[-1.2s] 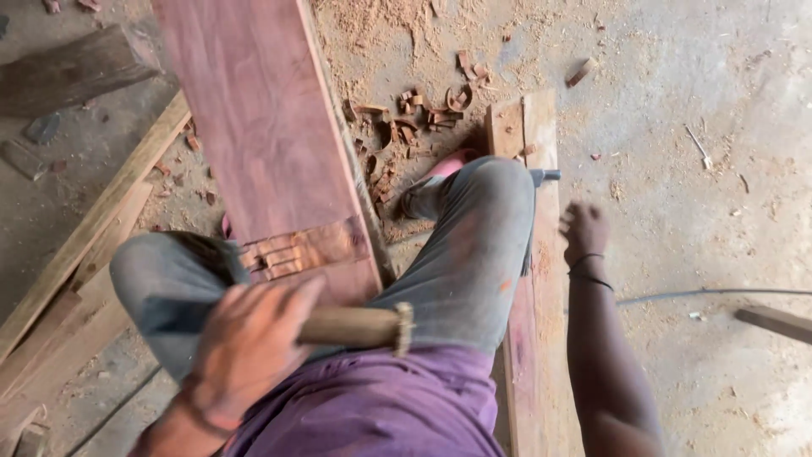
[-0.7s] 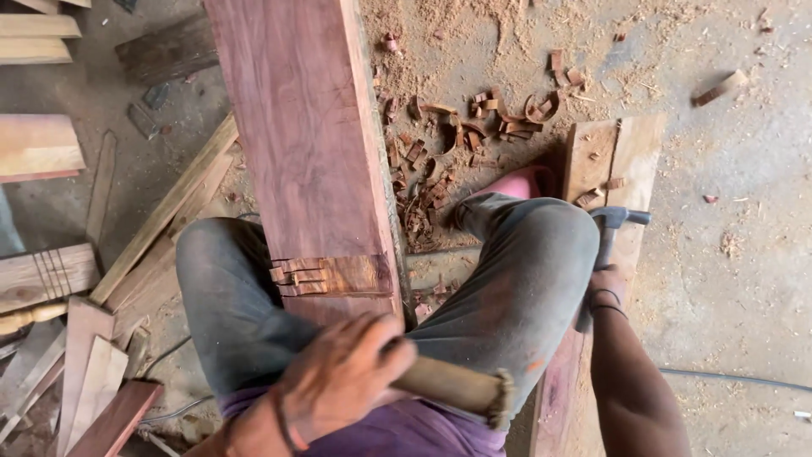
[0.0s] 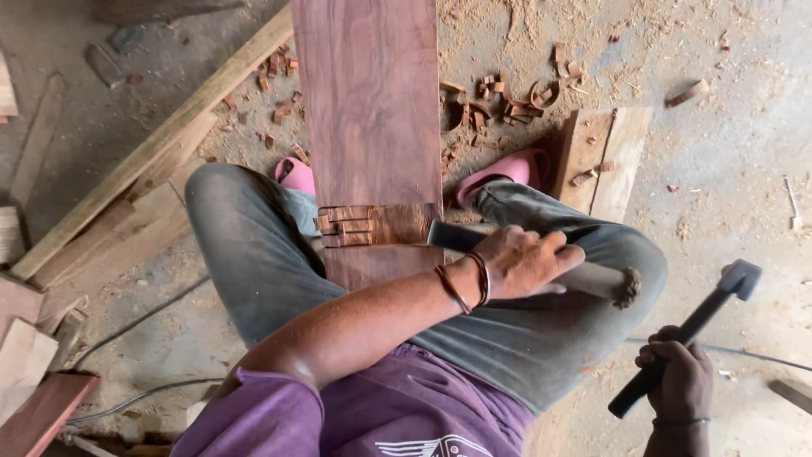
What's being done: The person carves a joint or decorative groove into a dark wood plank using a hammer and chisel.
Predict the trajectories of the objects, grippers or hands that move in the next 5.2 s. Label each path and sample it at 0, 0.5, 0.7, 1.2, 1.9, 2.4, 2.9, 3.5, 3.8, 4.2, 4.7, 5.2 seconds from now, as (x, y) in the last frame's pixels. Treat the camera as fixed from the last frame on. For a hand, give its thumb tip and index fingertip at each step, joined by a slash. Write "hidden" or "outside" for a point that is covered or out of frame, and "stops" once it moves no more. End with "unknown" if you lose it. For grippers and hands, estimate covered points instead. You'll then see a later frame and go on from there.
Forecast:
wide chisel with wooden handle: (533, 261) (515, 224) (519, 224) (515, 219) (517, 215) (515, 212) (514, 212) (507, 209) (505, 211) stops
black-handled claw hammer: (689, 333) (671, 311) (640, 293) (629, 291) (633, 295) (645, 297) (651, 295) (668, 294) (642, 299) (621, 294) (643, 288) (645, 287)
left hand: (565, 291)/(569, 251) (542, 241)/(560, 208) (539, 232)/(562, 208) (542, 236)/(557, 203) (546, 234)/(559, 194) (538, 227)/(558, 186) (537, 227)/(556, 187) (533, 225)/(546, 187) (533, 225)/(546, 186) (527, 225)/(544, 187) (531, 226)/(540, 187) (518, 222)/(538, 190)
right hand: (658, 342)/(659, 332) (686, 302)/(645, 297) (660, 286)/(618, 281) (646, 280)/(607, 276) (647, 287)/(615, 277) (649, 289)/(617, 279) (654, 284)/(621, 279) (676, 286)/(642, 278) (642, 289)/(612, 286) (627, 280)/(600, 282) (638, 279)/(611, 279) (650, 277)/(622, 278)

